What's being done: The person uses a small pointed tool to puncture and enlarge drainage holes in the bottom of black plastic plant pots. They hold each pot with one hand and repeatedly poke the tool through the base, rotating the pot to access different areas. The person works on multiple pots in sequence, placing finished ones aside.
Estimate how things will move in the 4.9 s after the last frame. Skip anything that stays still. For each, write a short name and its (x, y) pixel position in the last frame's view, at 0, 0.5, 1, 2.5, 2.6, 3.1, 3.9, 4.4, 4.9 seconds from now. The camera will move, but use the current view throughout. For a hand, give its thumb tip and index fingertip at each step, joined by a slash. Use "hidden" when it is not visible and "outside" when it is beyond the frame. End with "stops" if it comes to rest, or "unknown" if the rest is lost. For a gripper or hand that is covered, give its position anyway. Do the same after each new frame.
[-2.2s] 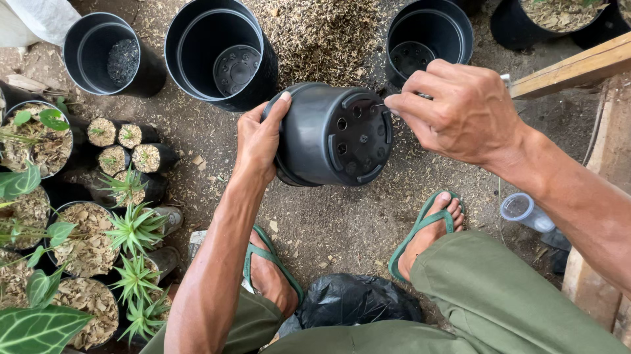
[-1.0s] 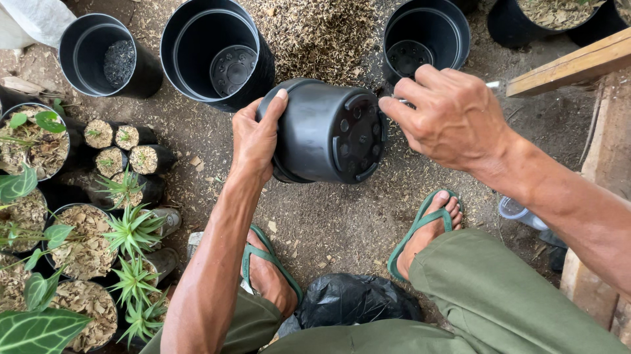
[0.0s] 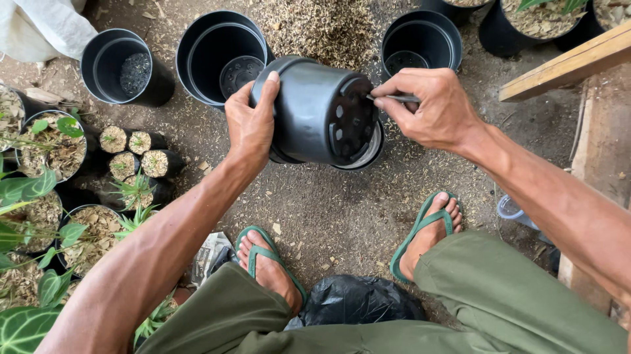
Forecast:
black plastic plant pot: (315, 111) (320, 116) (320, 124) (320, 115) (320, 114) (327, 112) (325, 115) (305, 118) (319, 119)
small pointed metal tool: (402, 98) (392, 112) (388, 131) (375, 132) (375, 132) (372, 136) (378, 145) (388, 148) (405, 86)
left hand: (275, 78)/(279, 87) (278, 87)/(284, 95) (281, 97)/(287, 104) (297, 107)/(303, 110) (298, 108)/(305, 112) (318, 122)/(316, 127) (309, 107)/(311, 112) (275, 89)/(275, 93) (284, 82)/(291, 92)
right hand: (380, 103)/(377, 95) (372, 107)/(371, 101) (367, 122)/(366, 115) (363, 131)/(361, 126) (364, 130)/(361, 128) (369, 135)/(368, 143) (366, 125)/(364, 131) (371, 131)/(365, 129) (380, 86)/(373, 75)

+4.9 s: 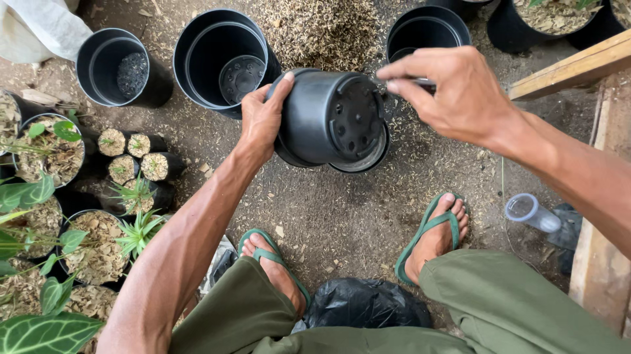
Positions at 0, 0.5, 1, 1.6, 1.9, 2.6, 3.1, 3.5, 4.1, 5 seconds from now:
black plastic plant pot: (325, 116) (335, 118) (336, 120) (333, 125) (334, 127) (335, 126) (335, 123) (340, 116) (336, 108) (337, 105)
small pointed metal tool: (419, 83) (381, 91) (410, 91) (402, 107) (406, 111) (406, 113) (399, 119) (418, 112) (406, 122) (399, 129)
left hand: (290, 77)/(296, 87) (299, 75)/(308, 90) (300, 78)/(307, 90) (304, 79)/(308, 88) (304, 81)/(307, 90) (302, 82)/(307, 92) (293, 88)/(301, 99) (311, 105)/(316, 96) (300, 97)/(305, 90) (320, 107)/(321, 104)
right hand: (393, 82)/(385, 71) (390, 98)/(389, 89) (388, 99)/(383, 88) (385, 113)/(384, 105) (384, 116)/(380, 109) (383, 118)/(381, 109) (381, 116)/(376, 109) (392, 110)/(388, 101) (384, 121)/(378, 113) (390, 119)/(388, 135)

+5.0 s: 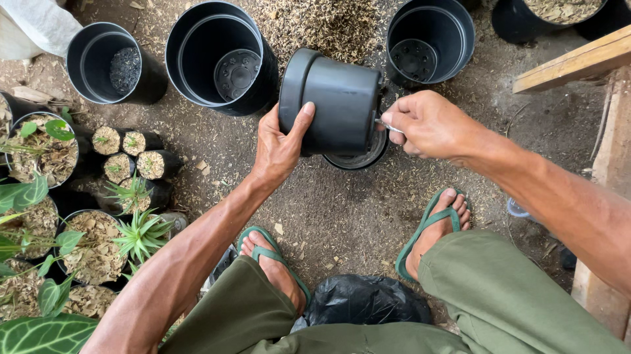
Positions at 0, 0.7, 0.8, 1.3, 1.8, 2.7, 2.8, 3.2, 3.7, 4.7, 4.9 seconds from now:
black plastic plant pot: (329, 104) (325, 126) (328, 130) (331, 134) (333, 136) (327, 126) (326, 122) (322, 118) (323, 120) (305, 117) (308, 122)
small pointed metal tool: (394, 128) (406, 96) (381, 100) (402, 97) (417, 93) (399, 119) (399, 121) (389, 125) (401, 146) (396, 113) (386, 103)
left hand: (311, 107)/(313, 102) (288, 89)/(292, 108) (290, 89)/(295, 107) (296, 92)/(300, 110) (300, 90)/(305, 105) (286, 90)/(293, 96) (285, 90)/(293, 97) (287, 97)/(290, 104) (301, 101)/(295, 112) (257, 80)/(266, 98) (263, 83)/(273, 95)
right hand: (385, 118)/(384, 134) (392, 100)/(386, 86) (387, 107)/(382, 94) (386, 113)/(372, 103) (390, 113)/(373, 101) (375, 118)/(371, 108) (374, 117)/(369, 109) (368, 123)/(364, 121) (377, 120)/(377, 134) (382, 118)/(384, 130) (385, 97)/(384, 116)

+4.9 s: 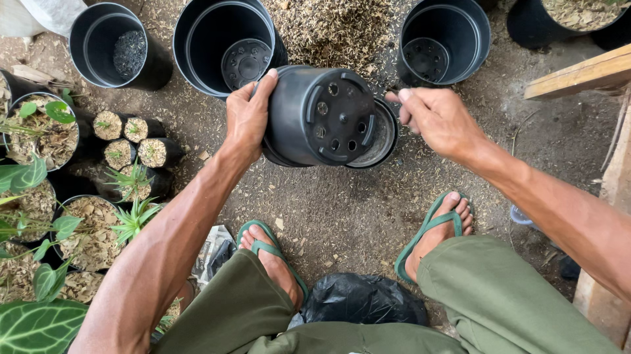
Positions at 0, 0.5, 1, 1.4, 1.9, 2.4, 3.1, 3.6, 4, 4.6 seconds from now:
black plastic plant pot: (317, 115) (327, 122) (325, 121) (324, 125) (326, 123) (330, 121) (327, 114) (326, 115) (323, 121) (322, 110)
small pointed metal tool: (398, 99) (419, 94) (408, 102) (406, 102) (388, 98) (395, 98) (429, 95) (418, 101) (390, 115) (415, 114)
left hand: (272, 73)/(282, 86) (287, 76)/(293, 92) (291, 74)/(293, 85) (294, 77)/(295, 86) (291, 74)/(295, 83) (289, 77)/(296, 87) (279, 69)/(289, 81) (279, 69)/(288, 80) (283, 75)/(289, 82) (272, 79)/(280, 81)
right hand: (398, 93)/(395, 113) (388, 104)/(382, 96) (392, 105)/(386, 97) (396, 108)/(387, 101) (387, 109)/(386, 103) (390, 103)/(392, 95) (401, 107)/(405, 102) (398, 108)/(408, 106) (392, 120)/(397, 114) (391, 108)/(391, 105)

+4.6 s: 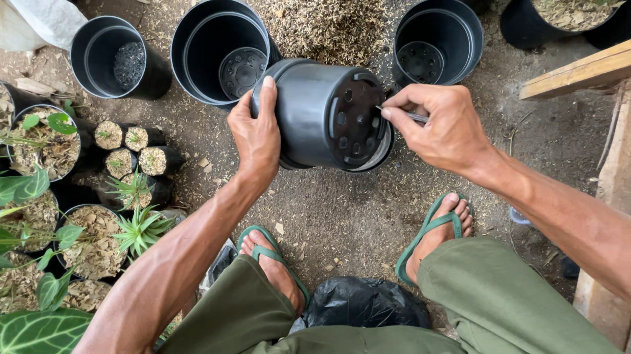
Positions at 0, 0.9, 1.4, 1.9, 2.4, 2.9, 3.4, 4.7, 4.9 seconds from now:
black plastic plant pot: (320, 114) (342, 120) (334, 112) (328, 110) (328, 118) (339, 112) (344, 106) (347, 129) (347, 129)
small pointed metal tool: (412, 116) (407, 126) (400, 131) (401, 151) (420, 110) (417, 82) (443, 144) (419, 89) (419, 90)
left hand: (269, 84)/(278, 86) (307, 90)/(314, 99) (305, 114)/(307, 111) (308, 119)/(311, 116) (279, 86)/(291, 103) (284, 74)/(303, 95) (303, 79)/(304, 94) (312, 76)/(315, 99) (312, 77)/(317, 99)
right hand: (388, 111)/(388, 108) (387, 130)/(388, 118) (378, 132)/(377, 133) (382, 128)/(380, 141) (398, 108)/(398, 102) (386, 109)/(394, 75) (407, 75)/(404, 94) (393, 103)/(389, 96) (390, 102)/(387, 95)

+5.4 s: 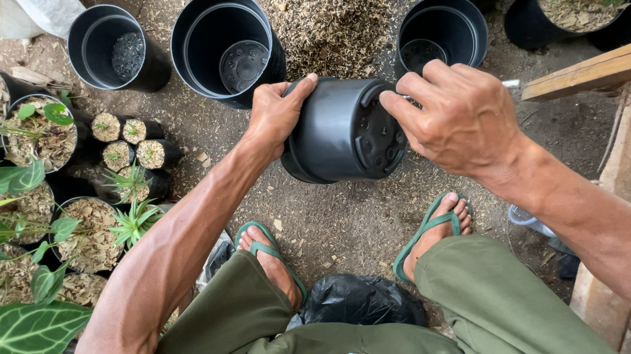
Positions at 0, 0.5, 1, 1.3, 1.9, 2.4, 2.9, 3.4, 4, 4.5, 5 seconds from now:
black plastic plant pot: (343, 129) (338, 133) (339, 140) (336, 137) (341, 133) (340, 133) (342, 130) (342, 128) (335, 112) (333, 99) (336, 118)
small pointed metal tool: (413, 100) (387, 105) (407, 105) (385, 113) (423, 98) (411, 117) (416, 120) (405, 114) (400, 114) (404, 118) (414, 116)
left hand: (313, 76)/(313, 97) (313, 79)/(313, 95) (313, 86)/(314, 105) (312, 82)/(312, 99) (311, 83)/(312, 101) (310, 82)/(311, 101) (309, 83)/(310, 102) (309, 81)/(310, 97) (296, 80)/(300, 95) (298, 78)/(293, 95) (297, 82)/(302, 103)
right hand: (396, 109)/(389, 95) (391, 120)/(391, 112) (397, 117)/(392, 108) (387, 124)/(390, 115) (397, 117)/(395, 108) (391, 124)/(390, 116) (390, 124)/(386, 117) (390, 118)/(388, 110) (383, 116)/(380, 114) (380, 115)/(378, 123) (391, 106)/(389, 102)

